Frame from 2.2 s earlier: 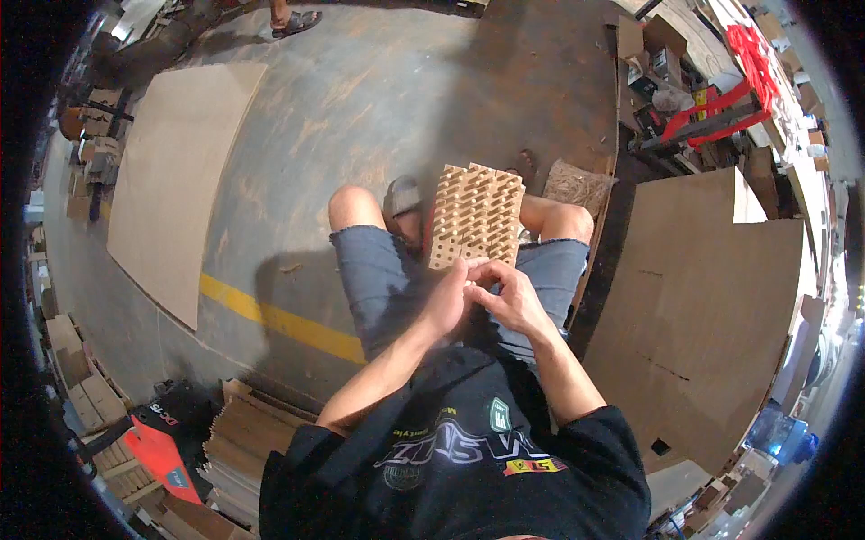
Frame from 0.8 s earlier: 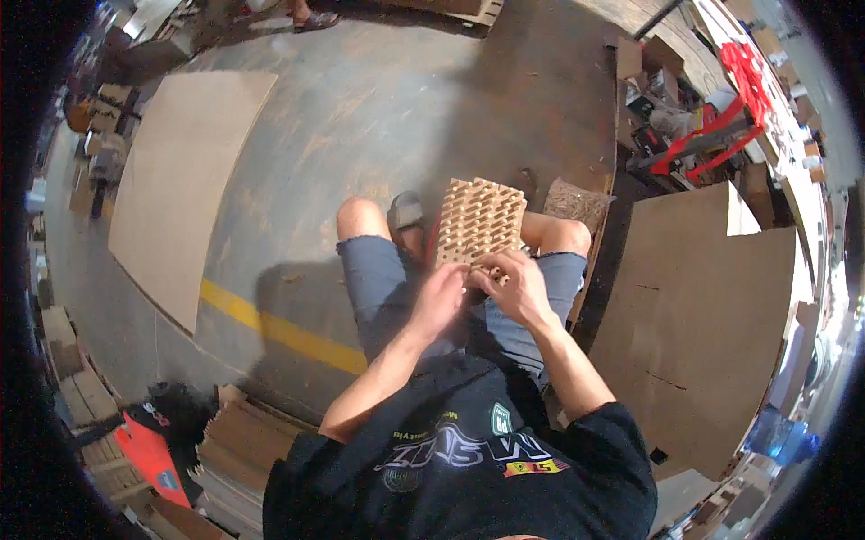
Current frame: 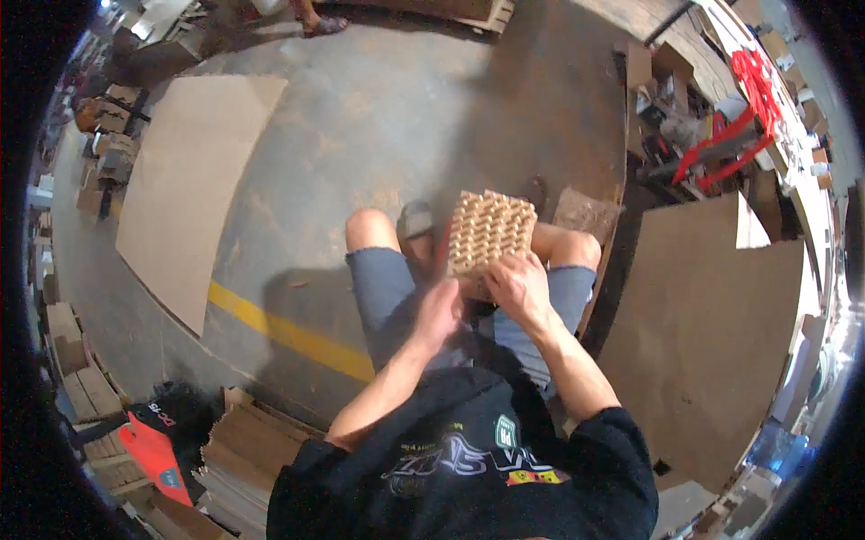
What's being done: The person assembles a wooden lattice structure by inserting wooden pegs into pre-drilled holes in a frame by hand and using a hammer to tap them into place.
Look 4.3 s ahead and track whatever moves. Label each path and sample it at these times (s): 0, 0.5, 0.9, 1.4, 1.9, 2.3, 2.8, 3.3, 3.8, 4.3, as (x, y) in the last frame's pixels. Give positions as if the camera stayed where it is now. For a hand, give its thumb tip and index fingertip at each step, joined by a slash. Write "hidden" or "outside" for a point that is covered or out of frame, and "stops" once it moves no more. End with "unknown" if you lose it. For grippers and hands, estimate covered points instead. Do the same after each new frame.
left hand: (453, 280)/(467, 285) (447, 266)/(470, 267) (445, 265)/(471, 265) (454, 280)/(440, 257) (469, 277)/(455, 253) (450, 276)/(440, 261) (418, 213)/(420, 207) (371, 239)/(369, 222) (376, 237)/(371, 221) (387, 244)/(377, 227)
right hand: (489, 272)/(490, 270) (467, 304)/(466, 289) (472, 305)/(465, 288) (488, 268)/(492, 262) (474, 270)/(474, 265) (488, 277)/(490, 273) (521, 301)/(524, 296) (576, 317)/(577, 310) (537, 314)/(537, 312) (500, 224)/(496, 233)

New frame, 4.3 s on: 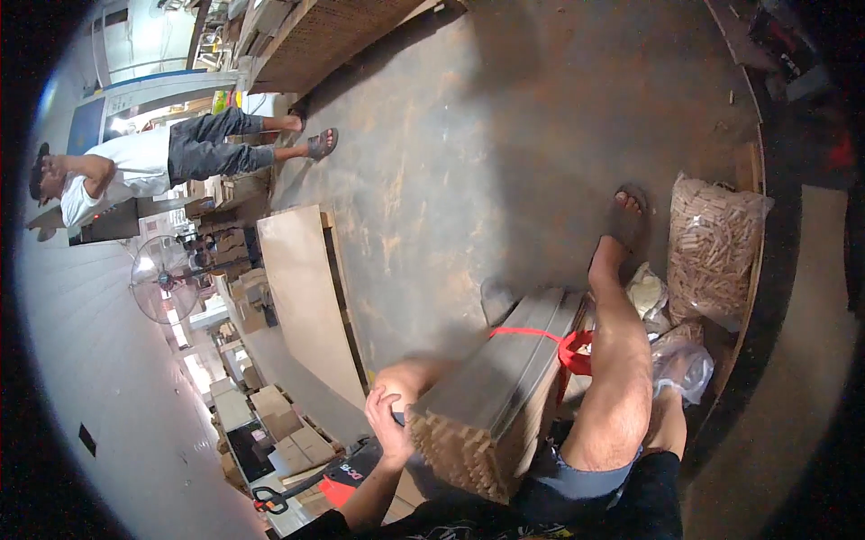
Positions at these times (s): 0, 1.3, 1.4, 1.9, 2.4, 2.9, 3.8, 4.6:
handful of small wooden pegs: hidden (711, 384) (712, 389) hidden hidden hidden (455, 480) (466, 487)
left hand: (411, 406)/(395, 397) (414, 407)/(406, 400) (410, 413)/(403, 406) (465, 457)/(482, 461) (454, 422)/(459, 427) (452, 436)/(458, 442) (447, 464)/(457, 469) (460, 478)/(470, 479)
right hand: (608, 246)/(610, 251) (733, 372)/(721, 369) (735, 378)/(723, 375) (462, 469)/(466, 468) (403, 485)/(407, 470) (405, 499)/(394, 491) (524, 493)/(530, 480) (488, 497)/(488, 489)

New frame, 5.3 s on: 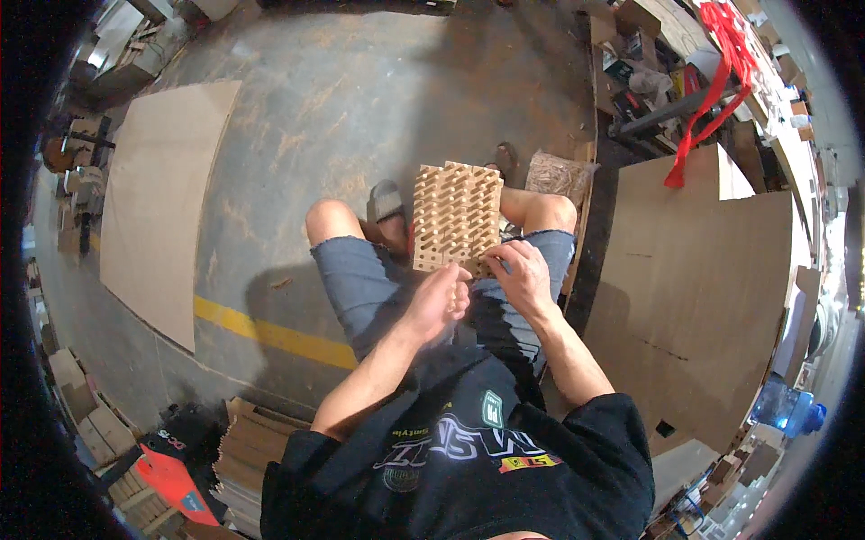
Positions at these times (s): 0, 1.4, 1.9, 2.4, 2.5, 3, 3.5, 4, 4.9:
handful of small wooden pegs: (456, 288) (451, 282) (463, 282) hidden hidden hidden hidden hidden (427, 282)
left hand: (452, 263)/(466, 275) (447, 262)/(461, 268) (451, 263)/(467, 275) (444, 262)/(456, 273) (443, 260)/(458, 272) (432, 256)/(463, 266) (445, 258)/(463, 262) (426, 255)/(439, 261) (408, 247)/(423, 259)
right hand: (495, 259)/(495, 256) (484, 262)/(484, 252) (461, 298)/(464, 289) (475, 256)/(476, 252) (471, 259)/(472, 257) (455, 284)/(452, 274) (460, 277)/(459, 268) (468, 256)/(465, 250) (438, 290)/(436, 276)

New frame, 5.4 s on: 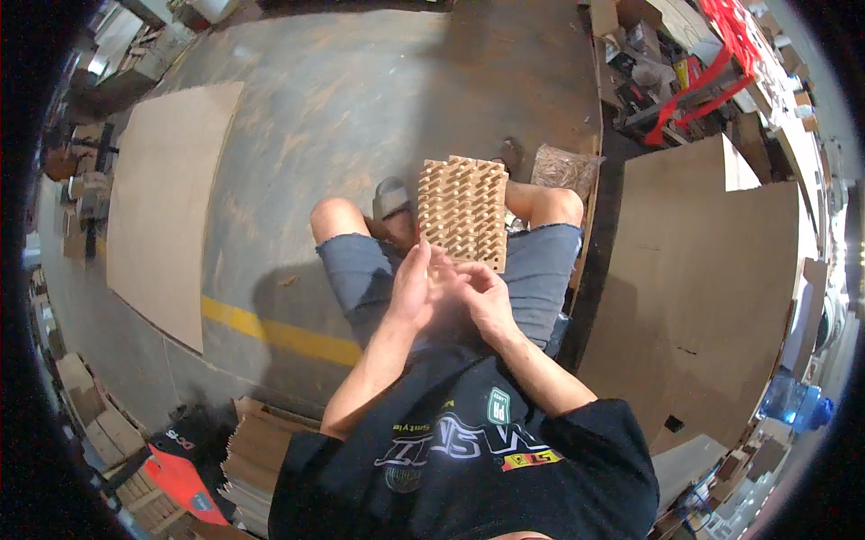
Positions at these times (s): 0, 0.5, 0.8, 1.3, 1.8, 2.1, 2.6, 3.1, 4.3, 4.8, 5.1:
handful of small wooden pegs: (437, 275) (412, 274) hidden hidden hidden (420, 273) (432, 274) (431, 269) hidden hidden hidden
left hand: (419, 240)/(436, 251) (400, 245)/(416, 252) (403, 247)/(419, 253) (402, 246)/(418, 251) (415, 250)/(432, 256) (410, 252)/(424, 258) (418, 247)/(432, 252) (416, 245)/(431, 249) (402, 249)/(420, 251) (395, 250)/(411, 253) (395, 249)/(420, 252)
right hand: (456, 279)/(453, 269) (441, 234)/(443, 226) (439, 238)/(439, 234) (434, 269)/(430, 257) (442, 281)/(441, 270) (455, 243)/(458, 237) (458, 246)/(463, 244) (450, 239)/(452, 239) (450, 245)/(451, 237) (438, 248)/(437, 245) (436, 262)/(433, 249)

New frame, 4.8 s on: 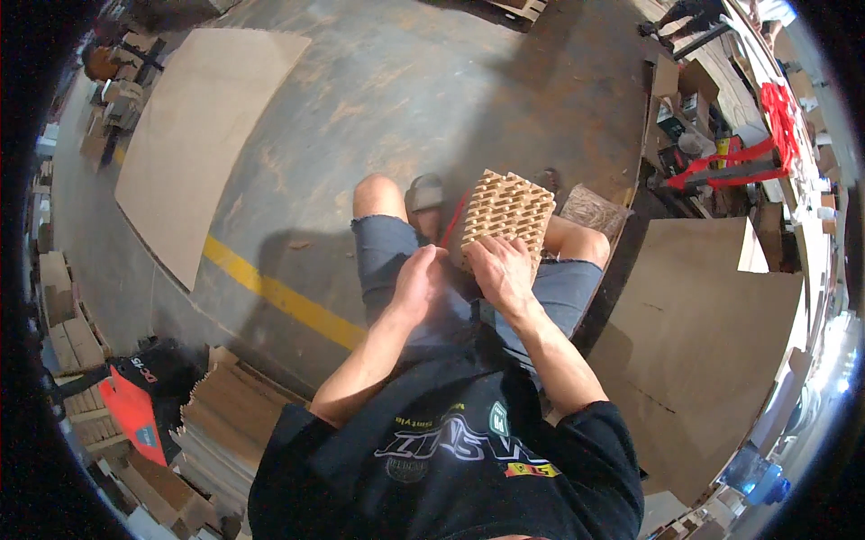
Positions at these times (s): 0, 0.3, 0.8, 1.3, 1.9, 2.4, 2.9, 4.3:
handful of small wooden pegs: hidden hidden hidden hidden hidden (429, 254) (457, 246) (442, 244)
left hand: (430, 244)/(443, 251) (432, 243)/(454, 253) (482, 280)/(499, 287) (465, 287)/(479, 290) (462, 252)/(457, 244) (431, 225)/(436, 236) (469, 243)/(461, 235) (458, 236)/(454, 230)
right hand: (473, 253)/(473, 250) (470, 265)/(469, 253) (477, 313)/(482, 302) (466, 323)/(469, 308) (468, 298)/(475, 265) (469, 297)/(476, 264) (465, 298)/(483, 256) (466, 295)/(482, 256)

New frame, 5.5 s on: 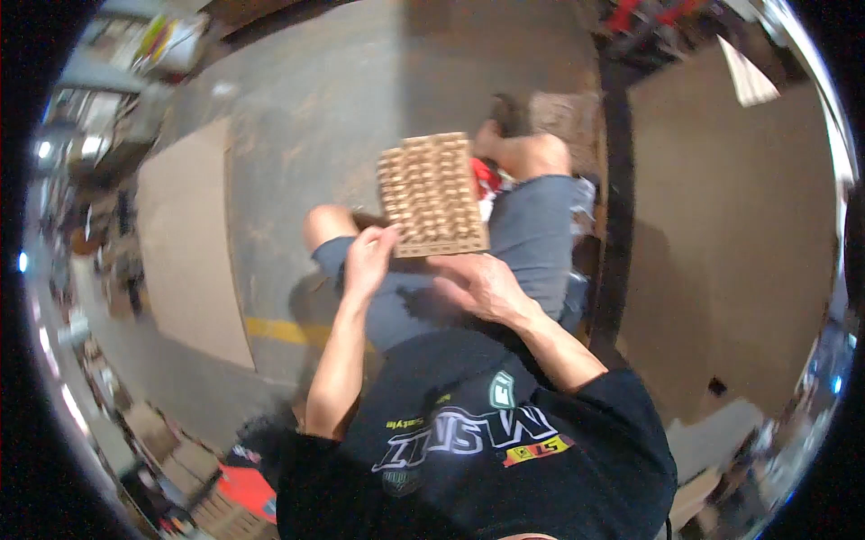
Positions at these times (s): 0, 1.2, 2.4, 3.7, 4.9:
cream-colored plastic glue bag: hidden hidden (523, 160) (536, 220) (510, 194)
handful of small wooden pegs: hidden (366, 248) hidden hidden (391, 285)
left hand: (393, 227)/(393, 238) (361, 233)/(369, 241) (461, 244)/(457, 260) (554, 239)/(543, 200) (400, 274)/(400, 266)
right hand: (442, 280)/(437, 260) (479, 243)/(474, 233) (537, 175)/(538, 173) (573, 205)/(563, 206) (458, 205)/(469, 189)

